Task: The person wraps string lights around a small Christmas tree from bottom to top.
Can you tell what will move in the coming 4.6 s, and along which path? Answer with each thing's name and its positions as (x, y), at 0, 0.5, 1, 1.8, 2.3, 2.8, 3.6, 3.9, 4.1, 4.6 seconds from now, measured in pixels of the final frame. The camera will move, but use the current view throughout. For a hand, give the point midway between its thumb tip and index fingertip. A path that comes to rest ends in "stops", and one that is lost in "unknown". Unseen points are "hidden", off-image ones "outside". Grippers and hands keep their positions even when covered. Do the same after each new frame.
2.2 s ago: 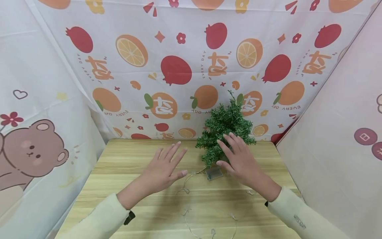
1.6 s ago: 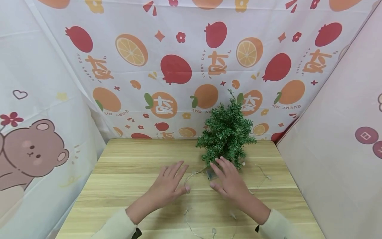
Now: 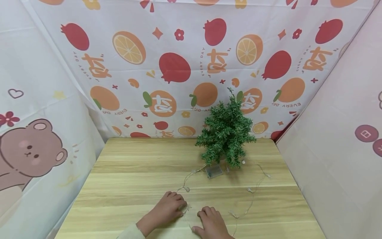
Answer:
string lights with battery box: (232, 215) (232, 215) (232, 215) (231, 214) (201, 208) (207, 201) (215, 189) (218, 187) (218, 187) (223, 181)
left hand: (175, 212) (175, 212) (176, 214) (184, 215) (182, 211) (179, 202) (172, 183) (171, 174) (170, 171) (171, 164)
right hand: (185, 224) (188, 228) (185, 218) (185, 215) (192, 210) (199, 202) (212, 194) (213, 193) (215, 192) (222, 187)

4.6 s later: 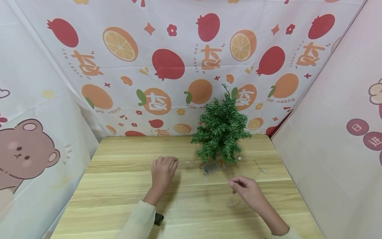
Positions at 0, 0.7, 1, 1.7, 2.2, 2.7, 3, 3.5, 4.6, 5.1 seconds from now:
string lights with battery box: (220, 178) (225, 174) (227, 174) (234, 167) (236, 166) (241, 164) (240, 165) (241, 159) (247, 160) (249, 162)
left hand: (167, 162) (166, 153) (167, 149) (170, 138) (172, 131) (176, 127) (176, 125) (180, 128) (193, 146) (199, 148)
right hand: (219, 184) (228, 183) (231, 182) (238, 177) (238, 176) (247, 175) (245, 178) (256, 175) (286, 167) (288, 161)

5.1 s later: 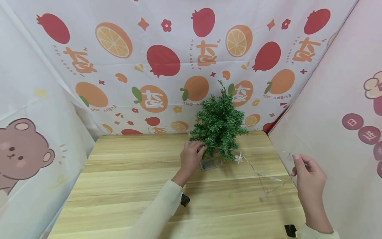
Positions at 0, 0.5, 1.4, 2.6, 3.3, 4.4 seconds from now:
string lights with battery box: (246, 158) (247, 159) (250, 162) (255, 170) (263, 151) (271, 150)
left hand: (196, 146) (196, 145) (238, 150) (253, 141) (254, 132) (258, 123)
right hand: (284, 157) (283, 154) (259, 152) (251, 163) (252, 164) (259, 169)

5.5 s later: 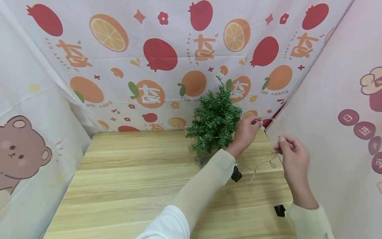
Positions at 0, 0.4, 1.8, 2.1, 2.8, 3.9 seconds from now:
string lights with battery box: (279, 127) (277, 120) (278, 121) (277, 121) (272, 114) (268, 101)
left hand: (254, 120) (254, 123) (271, 115) (270, 117) (261, 101) (254, 79)
right hand: (270, 138) (277, 124) (270, 119) (268, 120) (262, 131) (265, 139)

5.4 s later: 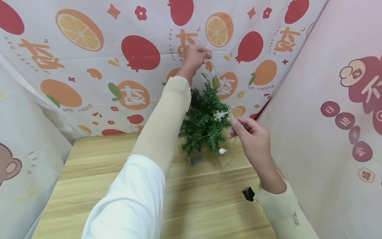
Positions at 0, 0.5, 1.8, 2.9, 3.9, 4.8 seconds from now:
string lights with battery box: (216, 83) (201, 92) (181, 120) (189, 132) (198, 136) (204, 133)
left hand: (201, 54) (192, 60) (172, 95) (170, 110) (176, 118) (164, 120)
right hand: (222, 122) (193, 119) (167, 157) (189, 169) (205, 163) (234, 147)

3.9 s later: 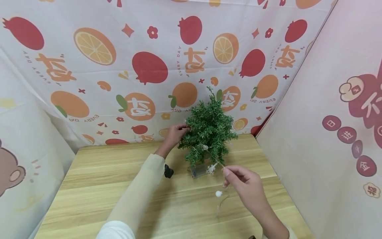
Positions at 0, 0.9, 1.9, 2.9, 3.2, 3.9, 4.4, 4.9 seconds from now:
string lights with battery box: (204, 146) (211, 143) (232, 156) (240, 150) (243, 148) (248, 142) (243, 130) (239, 127)
left hand: (181, 128) (169, 130) (231, 155) (227, 146) (231, 141) (238, 127) (234, 108) (233, 100)
right hand: (213, 173) (241, 157) (230, 158) (232, 178) (230, 181) (232, 176) (230, 174) (230, 167)

